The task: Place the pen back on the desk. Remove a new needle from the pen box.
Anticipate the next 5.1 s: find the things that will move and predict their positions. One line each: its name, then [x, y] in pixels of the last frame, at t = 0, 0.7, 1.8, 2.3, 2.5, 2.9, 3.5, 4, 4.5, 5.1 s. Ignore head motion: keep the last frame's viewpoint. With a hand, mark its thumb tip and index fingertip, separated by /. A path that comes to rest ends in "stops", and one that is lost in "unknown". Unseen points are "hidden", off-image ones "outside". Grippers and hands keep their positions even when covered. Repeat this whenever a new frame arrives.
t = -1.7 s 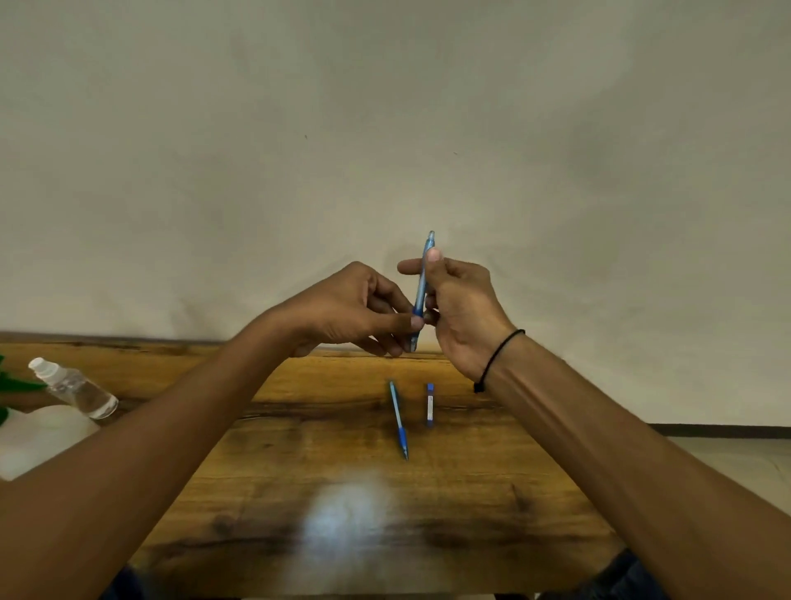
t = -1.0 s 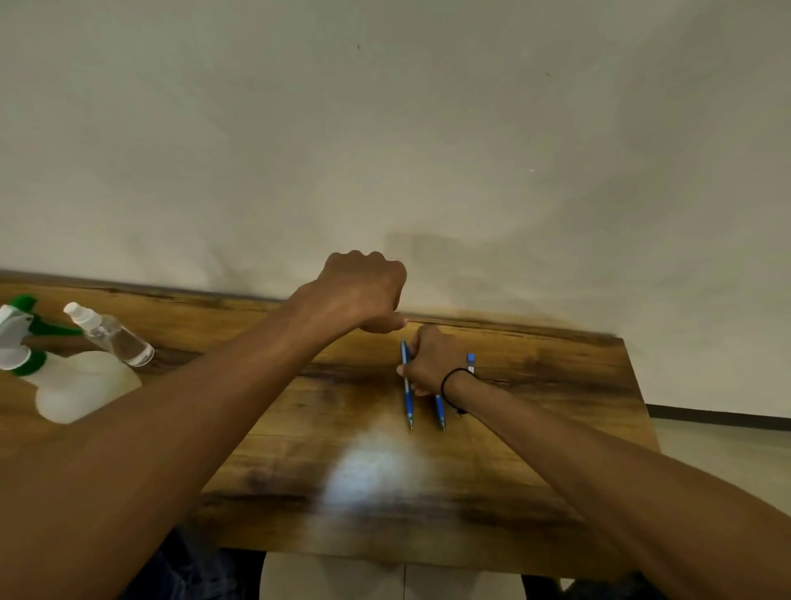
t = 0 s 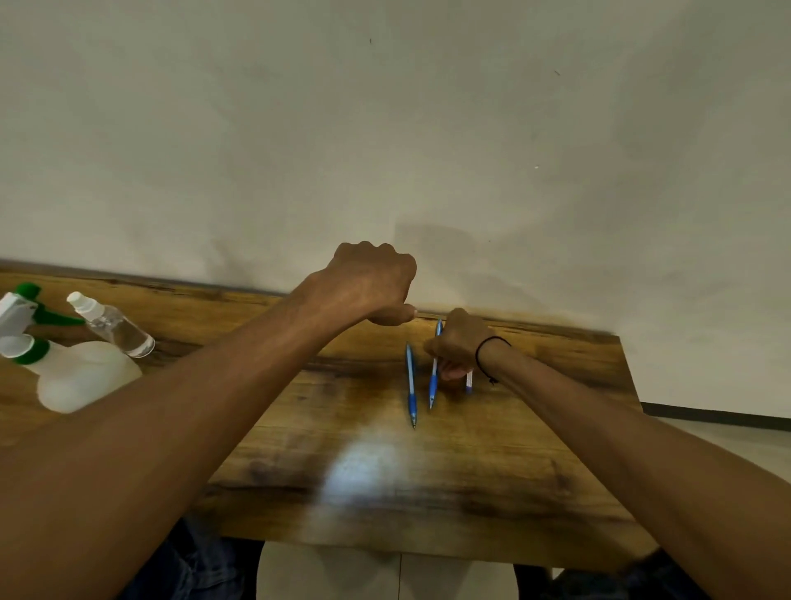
blue mechanical pen: [435, 365] [430, 310] [426, 347] [433, 360] [433, 361] [439, 365] [447, 362] [450, 382] [443, 395] [443, 395]
left hand: [414, 308]/[396, 286] [442, 288]/[438, 279] [450, 324]/[447, 311] [456, 336]/[444, 325] [457, 337]/[445, 322] [465, 342]/[454, 327] [471, 338]/[460, 324] [470, 356]/[447, 355] [451, 364]/[440, 361] [434, 343]/[431, 345]
right hand: [427, 348]/[436, 352] [427, 300]/[435, 304] [488, 277]/[486, 282] [512, 354]/[503, 355] [498, 370]/[497, 368] [506, 327]/[500, 326] [480, 318]/[476, 323] [507, 356]/[512, 361] [499, 375]/[512, 376] [474, 353]/[477, 343]

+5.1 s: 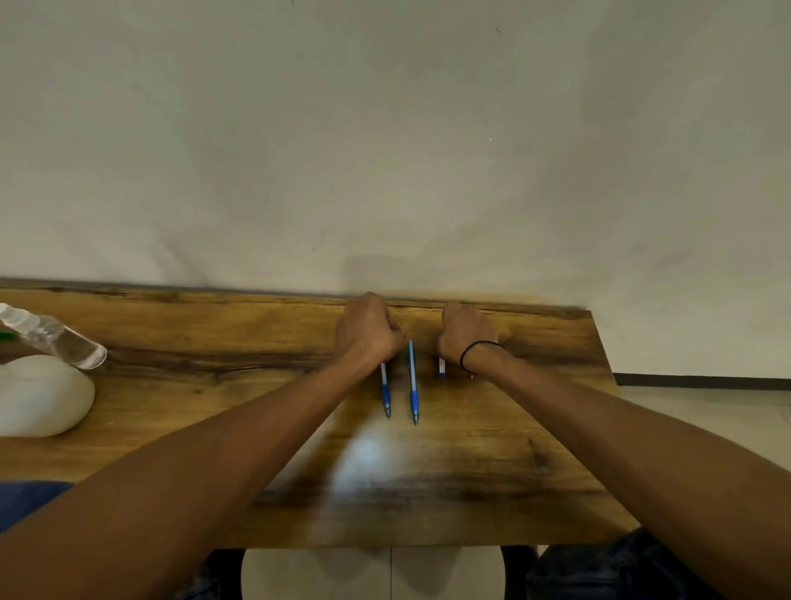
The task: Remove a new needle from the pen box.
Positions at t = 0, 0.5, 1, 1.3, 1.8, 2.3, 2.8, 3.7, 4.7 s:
translucent purple refill box: [441, 364] [431, 328] [420, 337] [427, 326] [457, 304] [459, 247] [432, 232] [413, 231] [419, 233]
small blue refill box cap: hidden hidden [458, 334] [460, 360] stops
left hand: [398, 331]/[396, 334] [428, 313]/[424, 318] [439, 344]/[432, 344] [436, 320]/[432, 330] [447, 274]/[445, 269] [437, 218]/[446, 229] [330, 189]/[433, 192] [307, 175]/[423, 174] [305, 175]/[424, 172]
right hand: [442, 338]/[444, 328] [415, 326]/[442, 335] [452, 333]/[469, 349] [468, 318]/[478, 331] [455, 283]/[457, 285] [467, 247]/[458, 240] [450, 240]/[436, 197] [439, 224]/[415, 200] [444, 222]/[411, 212]

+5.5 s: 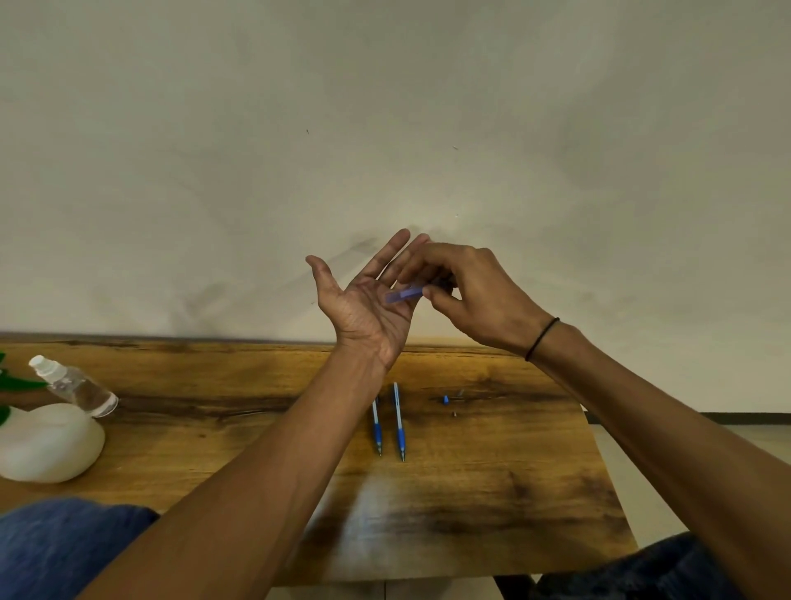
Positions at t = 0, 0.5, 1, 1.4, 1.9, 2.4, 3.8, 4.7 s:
translucent purple refill box: [409, 293] [412, 290] [418, 293] [433, 286] [451, 285] [447, 288] [431, 269] [409, 274]
thin dark needle lead: hidden hidden hidden hidden [424, 289] hidden [421, 257] [403, 258]
left hand: [318, 248]/[412, 241] [318, 245]/[411, 239] [321, 245]/[415, 239] [382, 238]/[410, 263] [421, 293]/[421, 278] [420, 291]/[422, 289] [407, 268]/[410, 267] [395, 276]/[396, 271]
right hand: [428, 284]/[403, 277] [434, 280]/[404, 268] [440, 284]/[412, 272] [455, 278]/[436, 254] [475, 280]/[461, 253] [472, 283]/[459, 256] [434, 269]/[436, 268] [450, 285]/[451, 294]

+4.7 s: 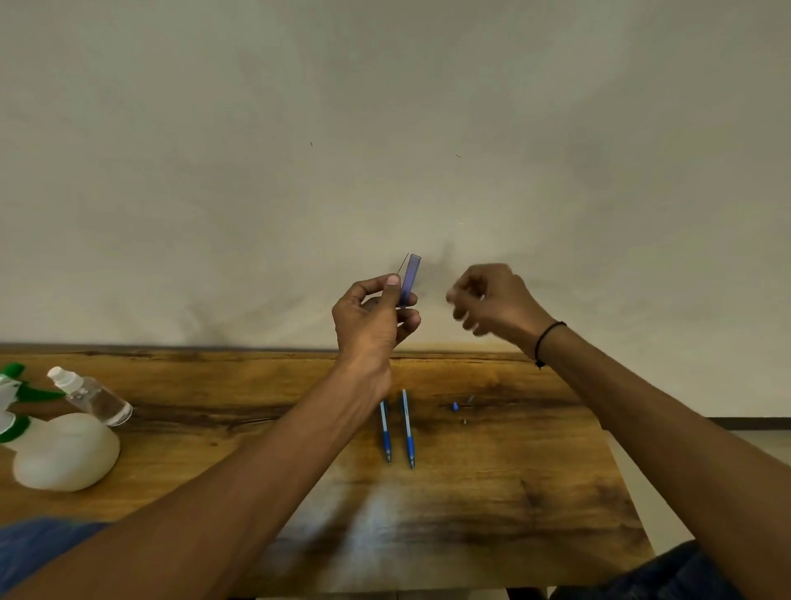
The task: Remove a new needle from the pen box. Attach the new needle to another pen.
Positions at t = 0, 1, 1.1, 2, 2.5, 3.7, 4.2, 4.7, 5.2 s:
translucent purple refill box: [409, 280] [417, 297] [415, 296] [416, 305] [416, 312] [456, 345] [451, 401] stops
small blue refill box cap: [455, 406] hidden hidden [427, 279] [427, 290] [458, 320] [452, 353] [447, 380] [447, 380]
thin dark needle lead: [403, 264] [412, 281] [411, 281] [410, 291] [412, 297] [401, 301] [413, 308] [414, 310] [409, 315]
left hand: [395, 281]/[396, 277] [404, 298]/[405, 296] [403, 298]/[403, 295] [396, 304]/[396, 299] [398, 309]/[395, 304] [390, 313]/[389, 309] [403, 319]/[403, 315] stops
right hand: [451, 289]/[453, 299] [437, 365]/[432, 367] [440, 347]/[433, 348] [431, 279]/[429, 274] [430, 288]/[431, 284] [458, 324]/[461, 315] [451, 382]/[452, 374] [430, 313]/[423, 309] [408, 310]/[410, 310]

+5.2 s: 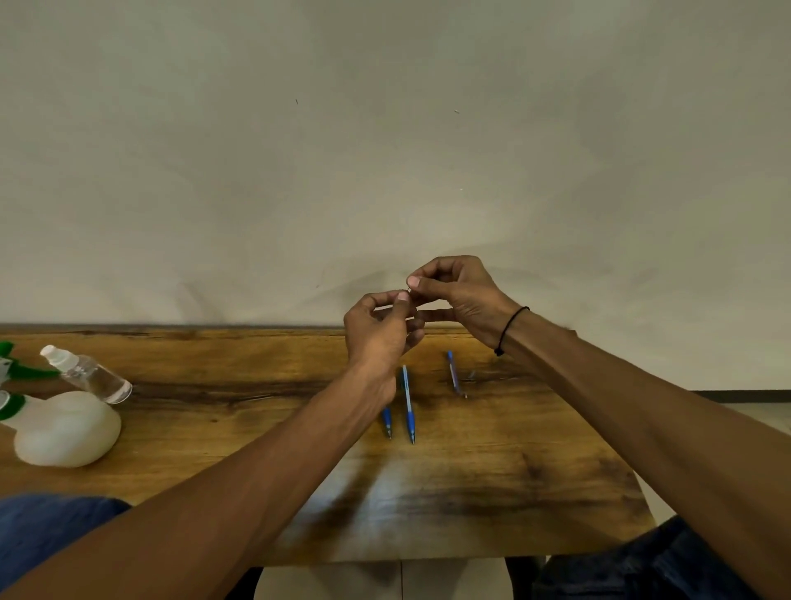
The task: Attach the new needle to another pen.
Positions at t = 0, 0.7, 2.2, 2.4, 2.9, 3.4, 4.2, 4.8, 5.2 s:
blue mechanical pen: [408, 403] [404, 403] [416, 348] stops
thin dark needle lead: [409, 289] [412, 295] [421, 327] [419, 328] hidden hidden hidden hidden hidden
left hand: [402, 292]/[400, 288] [414, 386]/[379, 375] [419, 351]/[413, 338] stops
right hand: [409, 284]/[410, 284] [413, 286]/[416, 289] [422, 316]/[424, 316] [421, 318]/[423, 318] [423, 326]/[421, 322] [461, 333]/[452, 334] [474, 383]/[465, 369] [460, 392]/[461, 380] [445, 326]/[445, 326]

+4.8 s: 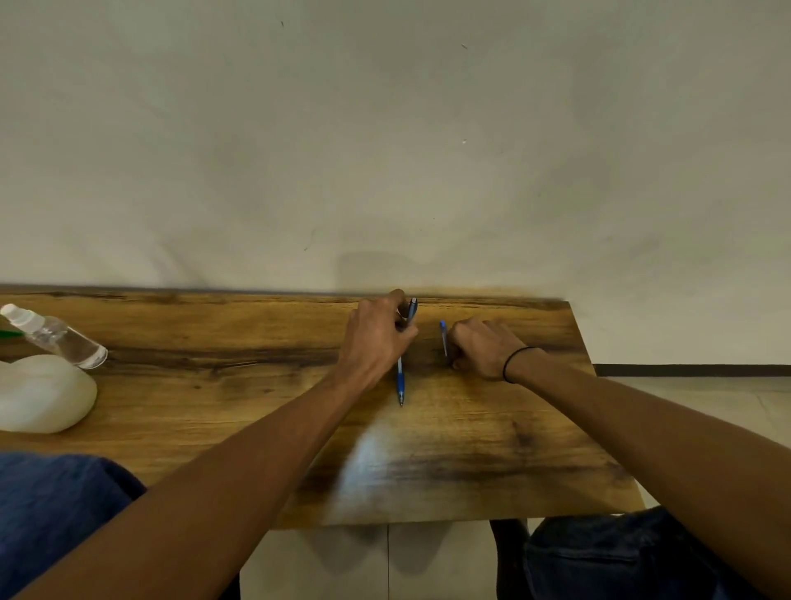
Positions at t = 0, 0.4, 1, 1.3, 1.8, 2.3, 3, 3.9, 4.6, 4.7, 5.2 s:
blue mechanical pen: [409, 315] [412, 314] [412, 315] [412, 316] [414, 318] [411, 315] [413, 316] [413, 317] [434, 218] [457, 193] [472, 169]
small clear pen end cap: [467, 344] [467, 344] [467, 344] [467, 344] [467, 344] [467, 344] hidden [418, 304] [449, 152] [462, 117] [506, 70]
left hand: [413, 319]/[408, 303] [413, 321]/[410, 307] [414, 321]/[410, 310] [414, 321]/[410, 309] [415, 320]/[409, 313] [413, 323]/[411, 312] [415, 320]/[413, 307] [414, 320]/[413, 303] [406, 235]/[407, 228] [391, 223]/[405, 217] [381, 204]/[388, 209]
right hand: [454, 361]/[456, 348] [443, 292]/[442, 293] [425, 293]/[423, 274] [424, 293]/[421, 276] [434, 285]/[416, 279] [480, 295]/[455, 287] [468, 338]/[465, 332] [420, 296]/[416, 299] [443, 176]/[436, 178] [461, 145]/[443, 150] [501, 76]/[481, 144]

